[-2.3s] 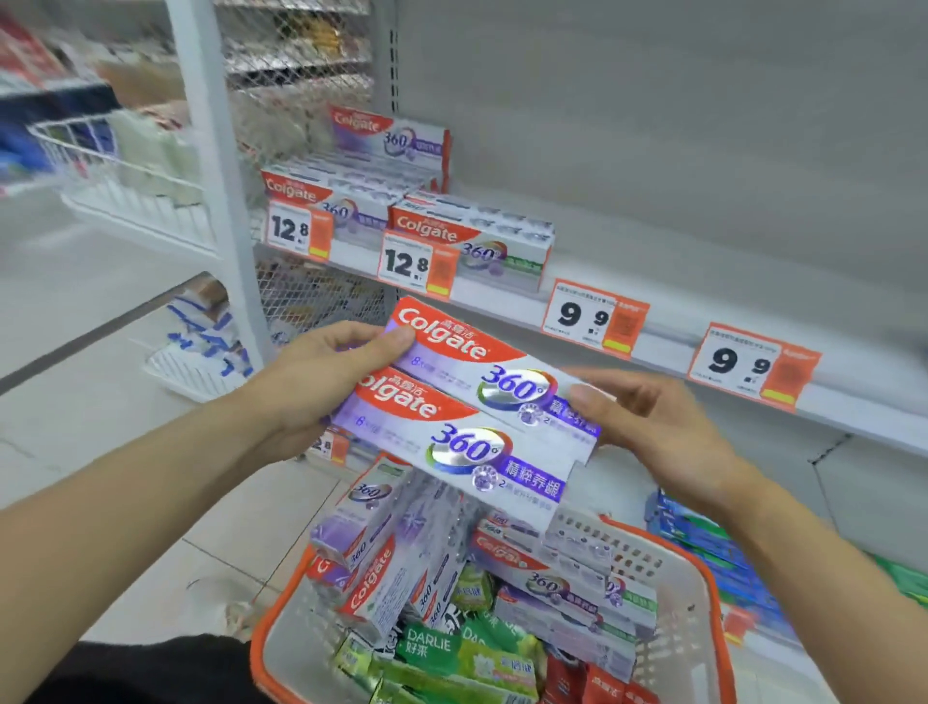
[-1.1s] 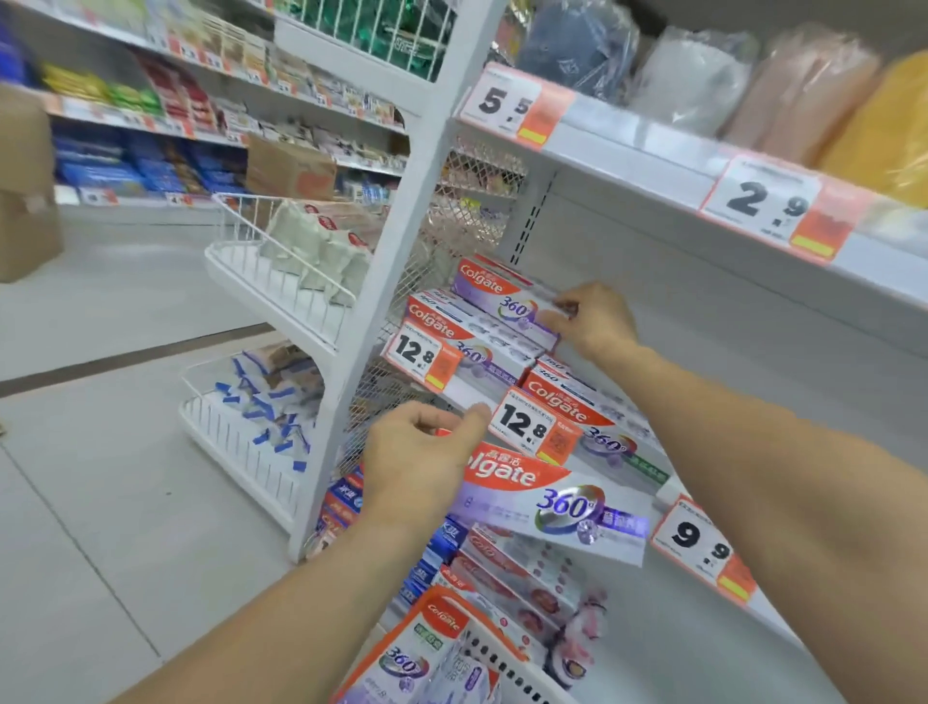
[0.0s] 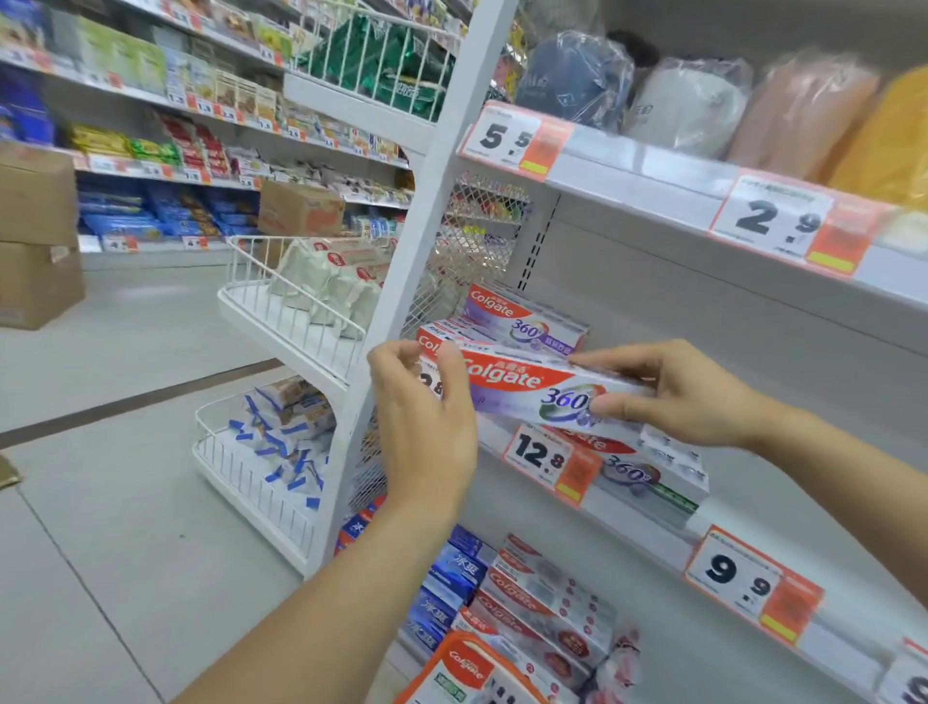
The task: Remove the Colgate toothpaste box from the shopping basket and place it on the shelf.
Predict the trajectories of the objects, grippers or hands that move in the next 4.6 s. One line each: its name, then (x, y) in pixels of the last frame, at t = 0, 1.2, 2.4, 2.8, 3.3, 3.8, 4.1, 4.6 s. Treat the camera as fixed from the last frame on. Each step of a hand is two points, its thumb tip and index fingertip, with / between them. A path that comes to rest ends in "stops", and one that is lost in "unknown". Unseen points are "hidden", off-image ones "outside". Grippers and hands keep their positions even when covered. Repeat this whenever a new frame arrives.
Colgate 360 toothpaste box, purple label: (539, 389) (509, 328) hidden hidden hidden hidden hidden hidden
left hand: (455, 345)/(428, 350) (518, 403)/(510, 361) outside outside outside outside outside outside
right hand: (591, 409)/(570, 366) (532, 354)/(537, 307) outside outside outside outside outside outside

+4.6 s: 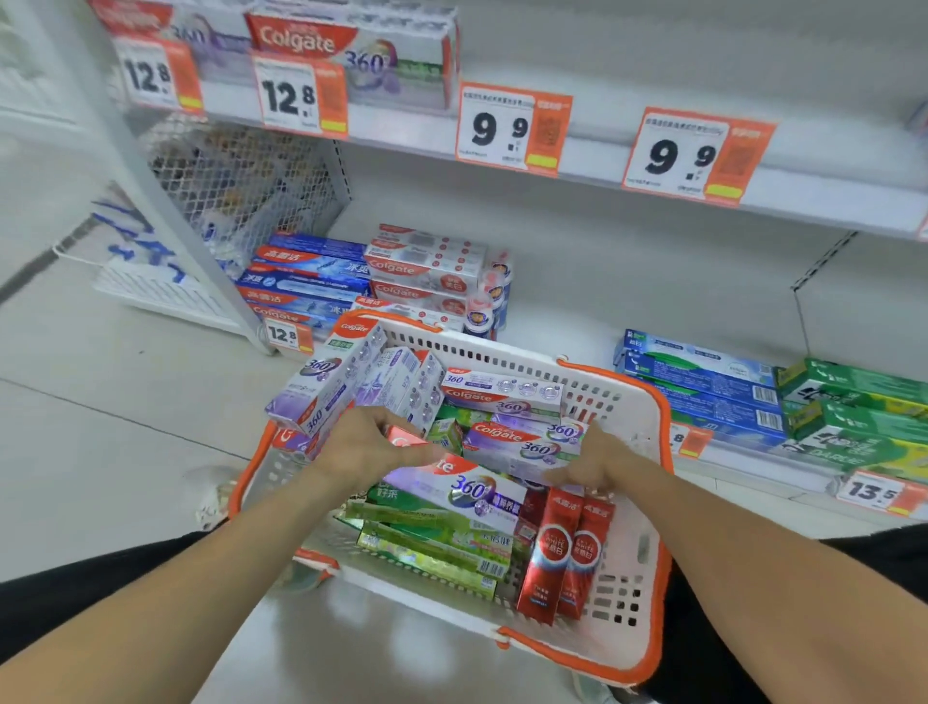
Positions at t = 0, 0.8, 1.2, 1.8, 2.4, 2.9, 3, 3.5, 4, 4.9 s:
Colgate 360 toothpaste box, purple label: (455, 483) (343, 157) (344, 191) (320, 153) outside outside outside outside stops
Colgate 360 toothpaste box, green label: (522, 444) (455, 74) outside outside hidden hidden hidden hidden hidden hidden
left hand: (439, 450)/(417, 438) (251, 88)/(248, 99) (293, 139)/(259, 152) (271, 109)/(229, 118) outside (240, 74)/outside (243, 83)/outside (237, 48)/outside (292, 44)/outside (277, 35)/(278, 17)
right hand: (538, 480)/(582, 436) (584, 66)/(569, 43) outside outside outside outside outside outside (347, 2)/(360, 1) (370, 47)/(353, 46)

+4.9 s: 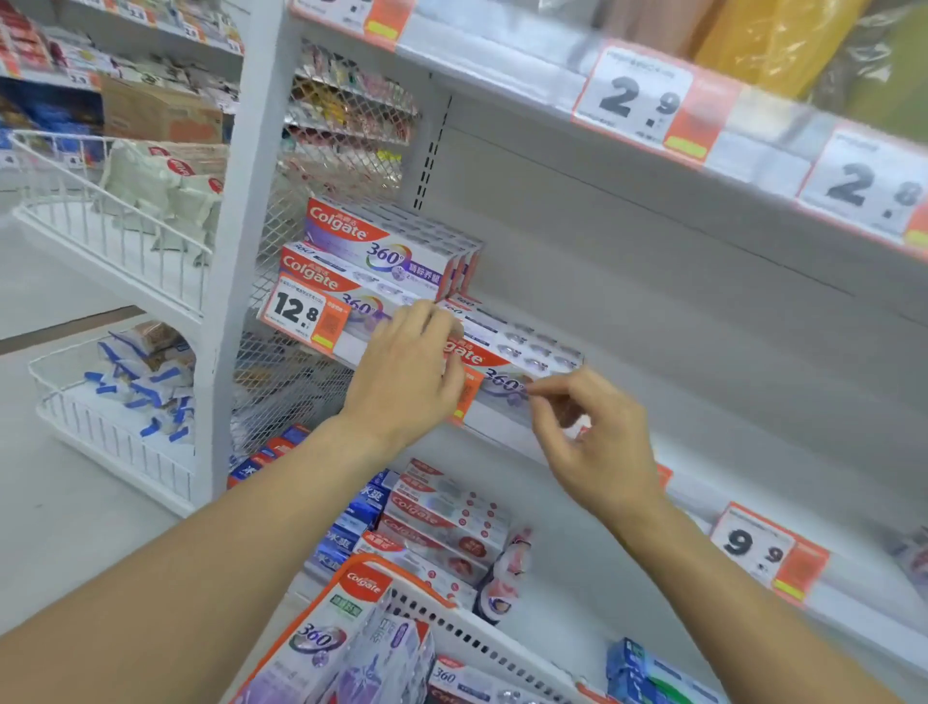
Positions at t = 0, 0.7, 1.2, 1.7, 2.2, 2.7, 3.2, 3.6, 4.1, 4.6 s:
Colgate 360 toothpaste box, green label: (486, 687) (493, 702) outside outside outside outside outside outside outside outside
Colgate 360 toothpaste box, green label: outside outside outside outside outside outside outside outside outside (530, 700)
left hand: (456, 354)/(458, 338) outside/(396, 646) outside/(389, 693) outside outside outside outside outside outside (456, 678)/(461, 682)
right hand: (541, 399)/(531, 397) outside outside outside outside outside outside outside outside outside/(546, 701)

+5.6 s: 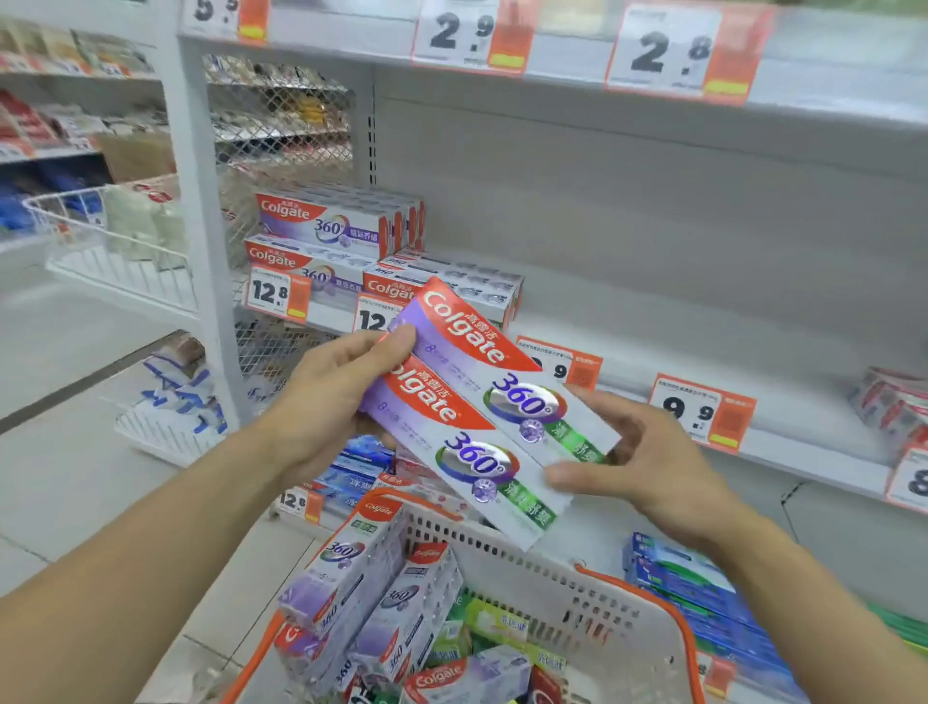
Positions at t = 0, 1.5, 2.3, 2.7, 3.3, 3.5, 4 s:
Colgate 360 toothpaste box, green label: (464, 453) (436, 344) (500, 247) (473, 224) (460, 231) stops
Colgate 360 toothpaste box, green label: (508, 375) (453, 247) hidden hidden hidden hidden hidden
left hand: (416, 336)/(421, 362) (371, 296)/(385, 324) (413, 309)/(399, 258) (434, 313)/(433, 284) stops
right hand: (551, 485)/(539, 391) (501, 269)/(497, 266) (557, 278)/(553, 243) (514, 236)/(520, 208) (505, 270)/(505, 226) (502, 267)/(504, 223) (519, 253)/(541, 207)

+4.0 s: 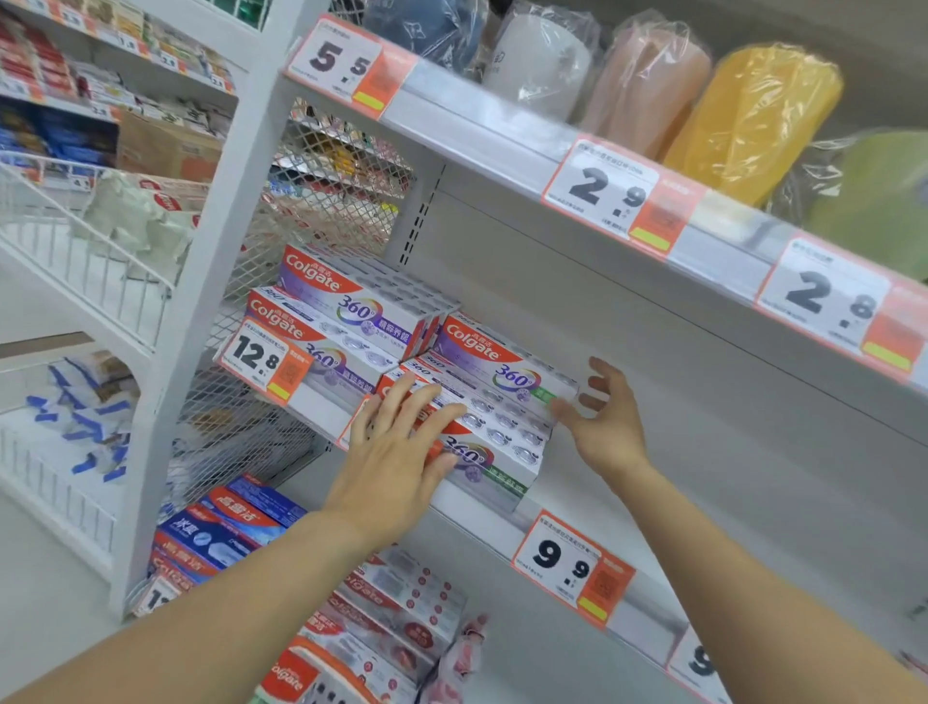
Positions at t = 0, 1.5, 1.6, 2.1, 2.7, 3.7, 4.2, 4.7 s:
left hand: (452, 450)/(462, 410) outside outside outside outside outside outside outside
right hand: (554, 402)/(588, 360) outside outside outside outside outside outside outside

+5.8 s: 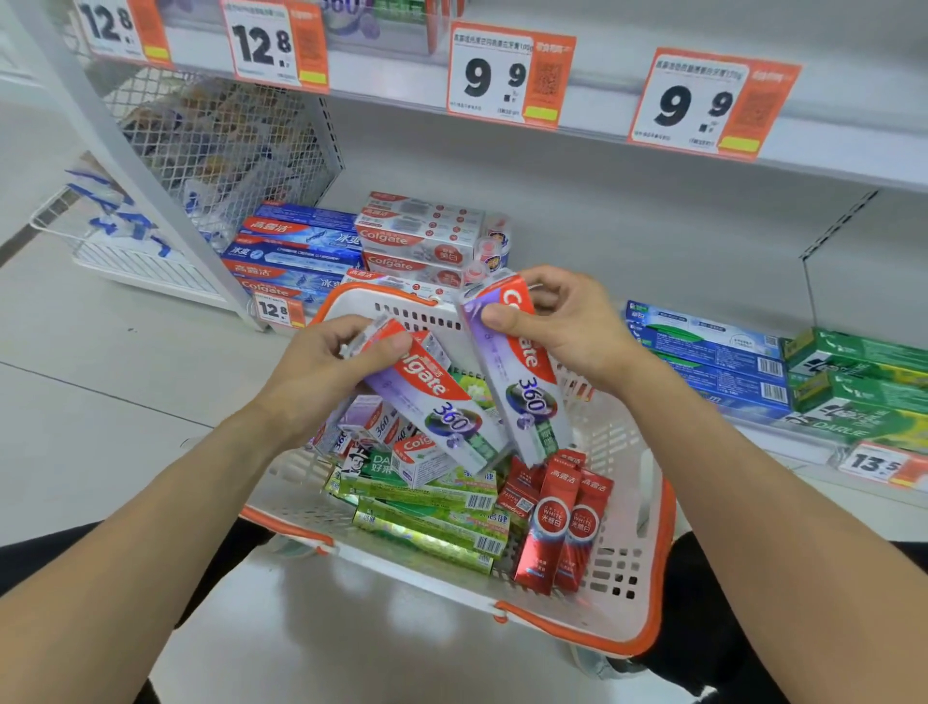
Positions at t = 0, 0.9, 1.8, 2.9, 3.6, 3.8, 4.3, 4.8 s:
Colgate 360 toothpaste box, green label: (516, 370) (389, 68) hidden outside outside outside outside outside
Colgate 360 toothpaste box, green label: (429, 396) (358, 190) outside outside outside outside outside outside
left hand: (403, 341)/(408, 337) (238, 24)/(278, 78) outside outside outside outside outside outside
right hand: (485, 318)/(495, 297) (489, 170)/(473, 134) outside outside outside outside outside outside

